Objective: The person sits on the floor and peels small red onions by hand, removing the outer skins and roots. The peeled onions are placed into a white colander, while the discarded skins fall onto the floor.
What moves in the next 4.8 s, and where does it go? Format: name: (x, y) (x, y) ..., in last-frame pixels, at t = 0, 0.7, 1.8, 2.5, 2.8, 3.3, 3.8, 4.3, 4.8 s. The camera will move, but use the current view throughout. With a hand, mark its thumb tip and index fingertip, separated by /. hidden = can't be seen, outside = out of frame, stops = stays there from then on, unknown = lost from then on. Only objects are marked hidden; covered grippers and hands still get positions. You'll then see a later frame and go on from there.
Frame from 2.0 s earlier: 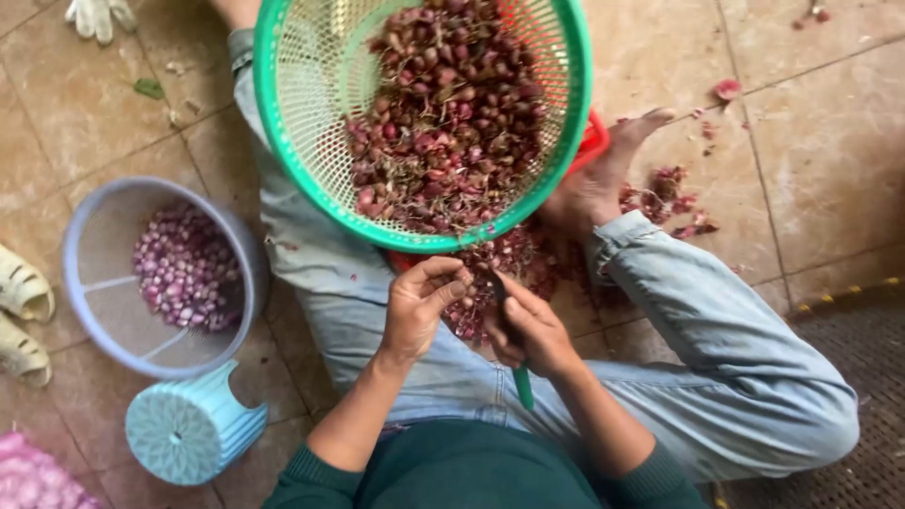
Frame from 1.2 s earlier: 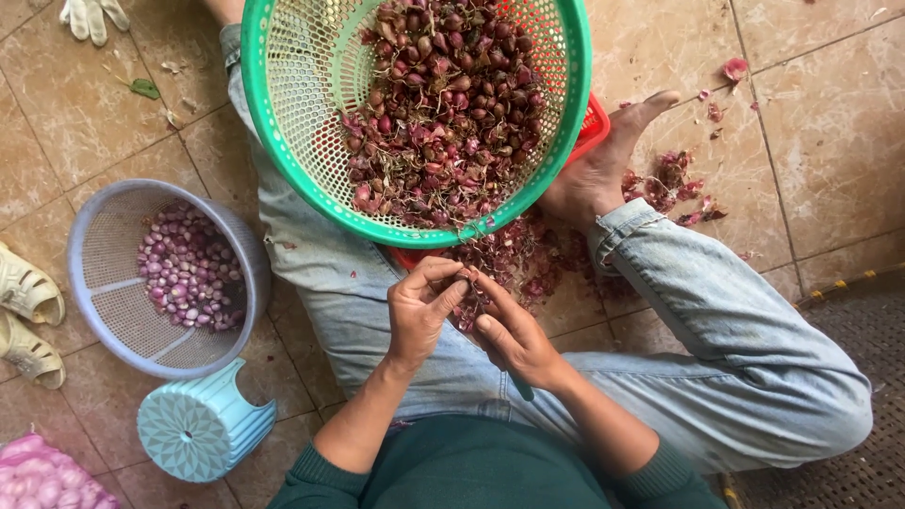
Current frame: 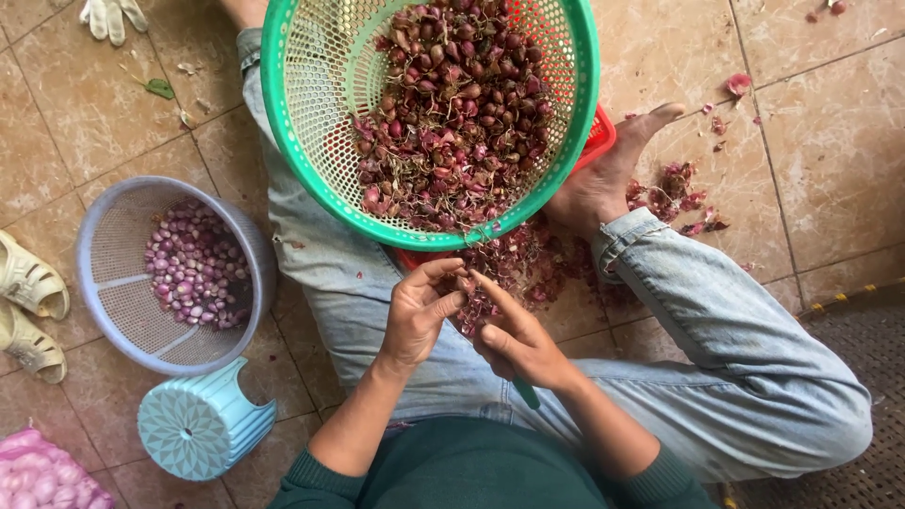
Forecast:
green-handled knife: (505, 349) (518, 333) (505, 348) stops
left hand: (467, 298)/(461, 262) (457, 283)/(459, 262) (472, 296)/(462, 284) (451, 278)/(458, 261) (460, 279)/(463, 268) (472, 284)/(471, 276) (469, 288)/(464, 268) stops
right hand: (485, 330)/(474, 274) (510, 297)/(498, 260) (485, 316)/(471, 280) (501, 306)/(488, 261) (495, 313)/(480, 262) (496, 311)/(481, 270) (503, 315)/(486, 270) (498, 309)/(481, 274) (483, 325)/(472, 274)

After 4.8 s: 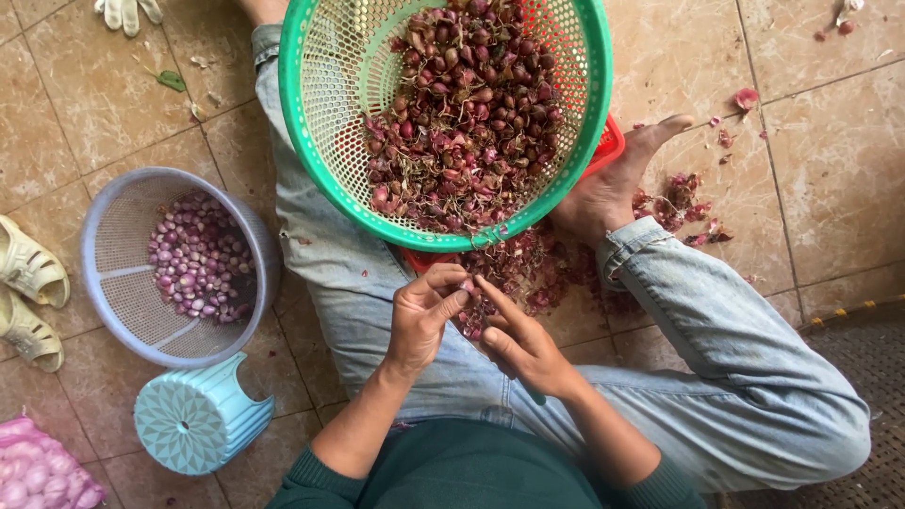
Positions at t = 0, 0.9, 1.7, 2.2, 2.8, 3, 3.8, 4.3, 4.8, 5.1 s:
green-handled knife: (508, 348) (512, 341) (514, 343) (508, 348) (510, 351) (511, 347) (508, 345) (438, 374) (448, 363) (450, 359)
small red onion: (468, 286) (467, 291) (466, 284) (468, 284) (471, 288) (470, 290) (451, 286) (410, 314) (399, 318) (408, 308)
left hand: (469, 292)/(465, 276) (470, 296)/(464, 277) (464, 289)/(465, 272) (469, 288)/(462, 276) (470, 293)/(467, 276) (473, 297)/(467, 279) (443, 291)/(448, 270) (419, 321)/(407, 304) (409, 328)/(395, 313) (411, 317)/(405, 297)
right hand: (487, 328)/(477, 277) (500, 312)/(488, 275) (504, 318)/(493, 271) (494, 321)/(479, 279) (496, 327)/(482, 278) (500, 315)/(485, 280) (504, 312)/(491, 276) (434, 349)/(413, 303) (444, 340)/(427, 304) (448, 337)/(435, 293)

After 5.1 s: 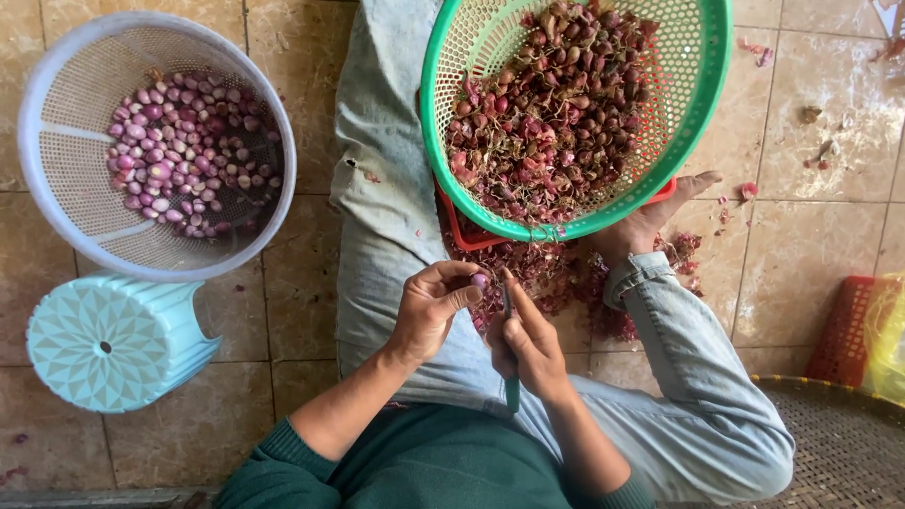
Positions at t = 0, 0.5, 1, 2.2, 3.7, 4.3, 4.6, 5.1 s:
green-handled knife: (509, 344) (516, 340) (515, 342) (517, 342) (513, 345) (515, 349) (528, 343) (542, 336)
left hand: (481, 292)/(476, 271) (487, 294)/(484, 274) (485, 288)/(487, 269) (491, 294)/(489, 275) (483, 280)/(483, 266) (479, 276)/(487, 262) (468, 279)/(472, 262) (419, 134)/(421, 121)
right hand: (510, 321)/(509, 275) (520, 313)/(515, 269) (517, 308)/(514, 267) (517, 312)/(511, 272) (509, 315)/(502, 276) (504, 325)/(501, 271) (523, 305)/(517, 267) (546, 291)/(544, 258)

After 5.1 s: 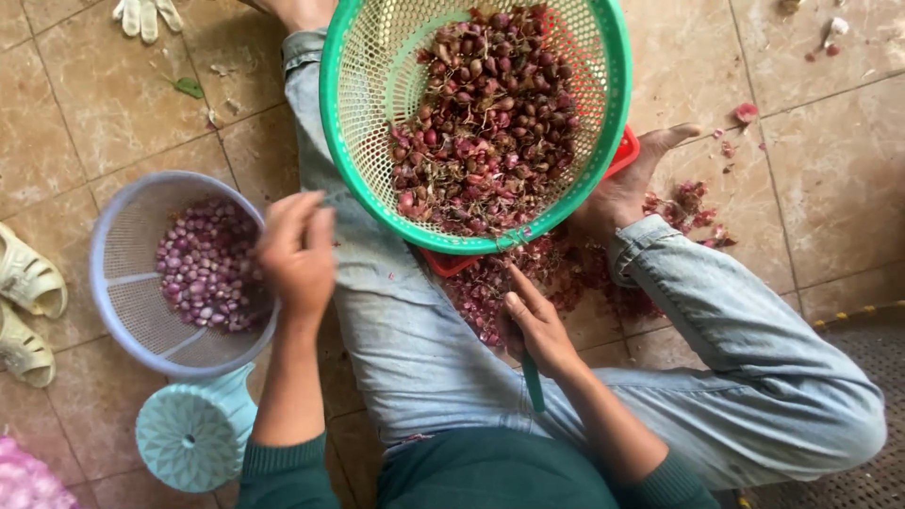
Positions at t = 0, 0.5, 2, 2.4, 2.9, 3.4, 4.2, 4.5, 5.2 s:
left hand: (325, 203)/(320, 194) (412, 150)/(407, 141) (501, 295)/(492, 279) (505, 294)/(497, 280) (481, 288)/(486, 278) (500, 291)/(491, 272) (505, 292)/(498, 279) (491, 288)/(494, 273) (486, 282)/(484, 273)
right hand: (512, 297)/(508, 264) (514, 285)/(513, 254) (507, 322)/(499, 274) (507, 319)/(497, 279) (519, 306)/(499, 276) (516, 303)/(508, 273) (511, 310)/(500, 277) (524, 298)/(514, 265) (516, 311)/(508, 265)

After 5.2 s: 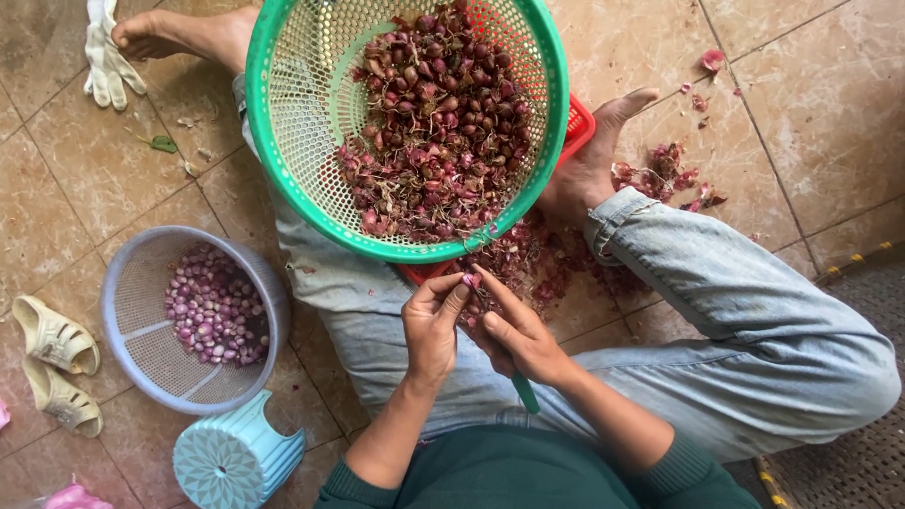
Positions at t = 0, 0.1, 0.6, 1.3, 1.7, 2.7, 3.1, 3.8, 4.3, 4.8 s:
green-handled knife: (506, 351) (506, 351) (513, 342) (518, 330) (513, 347) (513, 344) (514, 343) (512, 344) (520, 339) (520, 331)
small red onion: (470, 280) (469, 280) (467, 284) (467, 288) (463, 284) (460, 285) (459, 287) (459, 283) (450, 291) hidden
left hand: (464, 285)/(462, 276) (464, 285)/(462, 276) (463, 289)/(460, 279) (465, 293)/(466, 274) (457, 288)/(459, 266) (456, 286)/(457, 273) (453, 291)/(454, 272) (458, 287)/(455, 273) (446, 291)/(446, 277) (257, 250)/(236, 240)
right hand: (494, 311)/(481, 265) (491, 314)/(478, 265) (502, 299)/(474, 271) (507, 293)/(491, 261) (493, 314)/(475, 269) (498, 313)/(476, 274) (497, 308)/(475, 271) (494, 309)/(478, 273) (500, 296)/(486, 259) (505, 284)/(499, 248)

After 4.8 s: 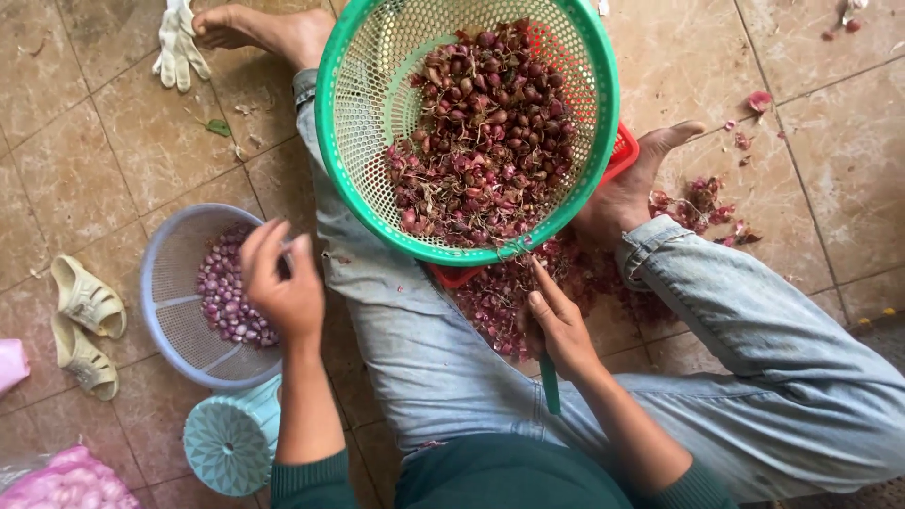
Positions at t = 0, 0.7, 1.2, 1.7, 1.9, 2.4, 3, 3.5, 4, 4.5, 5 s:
small red onion: hidden hidden (503, 242) (510, 278) (515, 282) (516, 285) (515, 276) (503, 279) (514, 282) stops
left hand: (303, 234)/(287, 223) (448, 134)/(447, 120) (498, 252)/(497, 235) (516, 287)/(506, 273) (523, 291)/(513, 275) (526, 296)/(516, 287) (516, 282)/(519, 269) (504, 290)/(498, 272) (519, 291)/(513, 283) (502, 288)/(508, 274) (511, 292)/(504, 282)
right hand: (533, 296)/(530, 260) (536, 297)/(533, 264) (538, 312)/(531, 262) (538, 322)/(520, 279) (538, 322)/(522, 278) (534, 325)/(521, 287) (535, 314)/(526, 282) (544, 304)/(530, 274) (530, 319)/(518, 279) (544, 305)/(537, 262) (536, 320)/(521, 270)

